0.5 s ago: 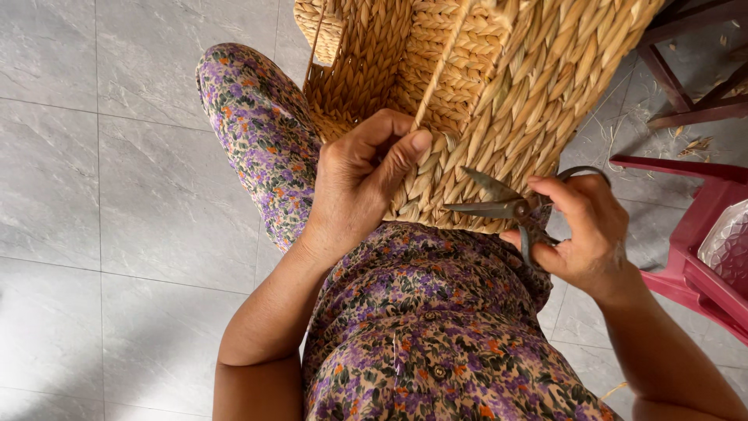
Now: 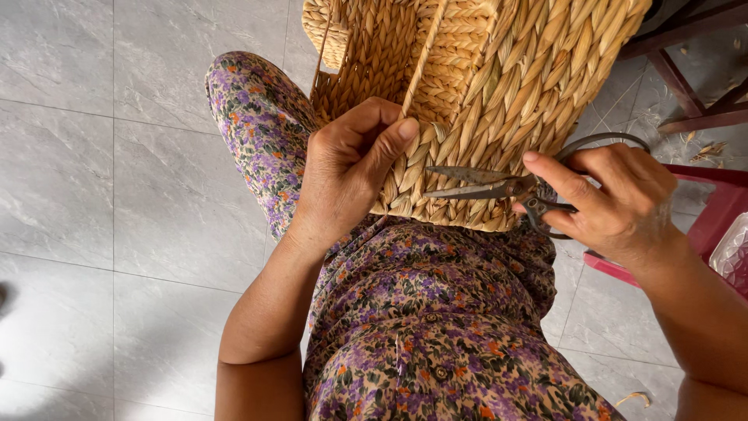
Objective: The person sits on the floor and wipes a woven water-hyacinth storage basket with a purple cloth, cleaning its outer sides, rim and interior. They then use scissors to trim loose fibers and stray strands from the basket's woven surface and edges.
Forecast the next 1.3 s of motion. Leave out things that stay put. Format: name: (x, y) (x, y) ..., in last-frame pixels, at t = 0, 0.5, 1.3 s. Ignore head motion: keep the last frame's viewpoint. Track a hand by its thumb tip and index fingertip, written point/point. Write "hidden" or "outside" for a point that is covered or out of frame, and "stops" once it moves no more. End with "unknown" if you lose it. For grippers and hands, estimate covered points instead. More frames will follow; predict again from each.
dark metal scissors: (521, 187) (512, 184) (508, 174)
right hand: (518, 208)/(529, 159) (526, 196)/(520, 161) (509, 203)/(519, 147)

